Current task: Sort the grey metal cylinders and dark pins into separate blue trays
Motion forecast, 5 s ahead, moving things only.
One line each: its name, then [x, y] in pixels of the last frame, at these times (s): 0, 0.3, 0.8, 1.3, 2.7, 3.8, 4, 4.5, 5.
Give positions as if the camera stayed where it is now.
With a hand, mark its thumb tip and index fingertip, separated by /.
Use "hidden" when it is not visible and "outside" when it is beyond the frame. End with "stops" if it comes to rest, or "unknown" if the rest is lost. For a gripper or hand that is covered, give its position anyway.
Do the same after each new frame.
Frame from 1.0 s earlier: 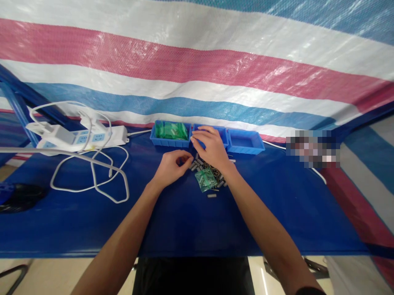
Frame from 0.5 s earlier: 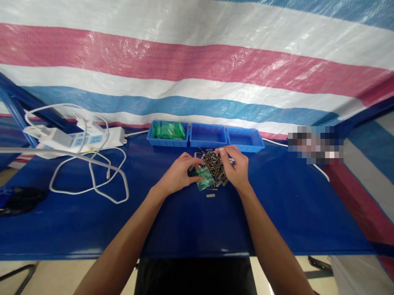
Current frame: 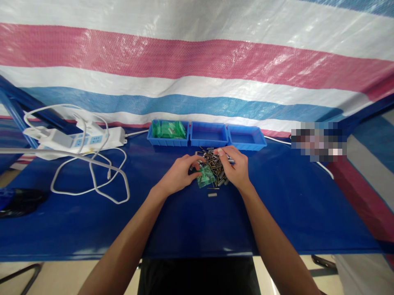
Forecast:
small green plastic bag: [206, 176] [201, 167] [198, 160] [182, 134] hidden hidden hidden hidden hidden
left hand: [201, 174]/[206, 163] [197, 164]/[197, 151] [191, 150]/[188, 147] [179, 152]/[181, 152] [210, 185]/[209, 176] [205, 166]/[203, 162] [205, 164]/[203, 158] [207, 160]/[204, 163] [211, 168]/[207, 164]
right hand: [220, 152]/[213, 154] [215, 155]/[209, 154] [204, 161]/[204, 157] [180, 130]/[177, 130] [216, 185]/[218, 158] [220, 165]/[217, 162] [218, 166]/[214, 163] [219, 166]/[216, 162] [213, 169]/[211, 164]

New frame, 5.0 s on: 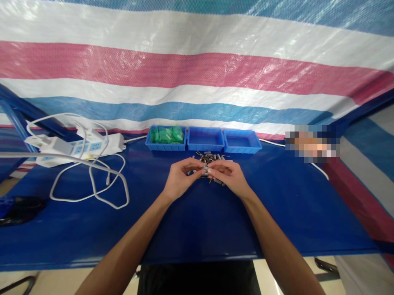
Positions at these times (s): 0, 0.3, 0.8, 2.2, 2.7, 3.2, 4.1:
grey metal cylinder: [206, 169] [212, 158] [206, 138] stops
dark metal pin: hidden hidden hidden [216, 160] [233, 139] stops
left hand: [207, 173]/[204, 168] [199, 174]/[199, 172] [192, 179]/[196, 177] [204, 172]/[204, 170] [206, 176]/[207, 177] [202, 165]/[199, 175] [205, 167]/[201, 163]
right hand: [209, 173]/[207, 168] [212, 156]/[213, 156] [222, 153]/[222, 149] [218, 157]/[216, 159] [228, 152]/[227, 147] [220, 156]/[217, 155] [209, 168]/[206, 163]

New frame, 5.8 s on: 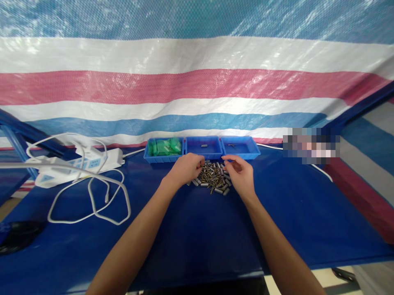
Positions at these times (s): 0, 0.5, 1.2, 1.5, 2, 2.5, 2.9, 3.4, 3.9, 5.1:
left hand: [200, 168]/[202, 168] [201, 167]/[200, 170] [207, 165]/[208, 170] [208, 166]/[209, 170] [200, 168]/[200, 171] [199, 166]/[200, 169] [206, 166]/[208, 167] [206, 166]/[207, 163] [208, 170]/[208, 168] [203, 173]/[204, 174]
right hand: [225, 161]/[222, 159] [223, 161]/[221, 159] [216, 166]/[215, 163] [217, 165]/[216, 164] [232, 156]/[233, 148] [228, 158]/[226, 156] [222, 160]/[221, 160] [219, 164]/[218, 160] [215, 169]/[215, 167] [225, 160]/[222, 159]

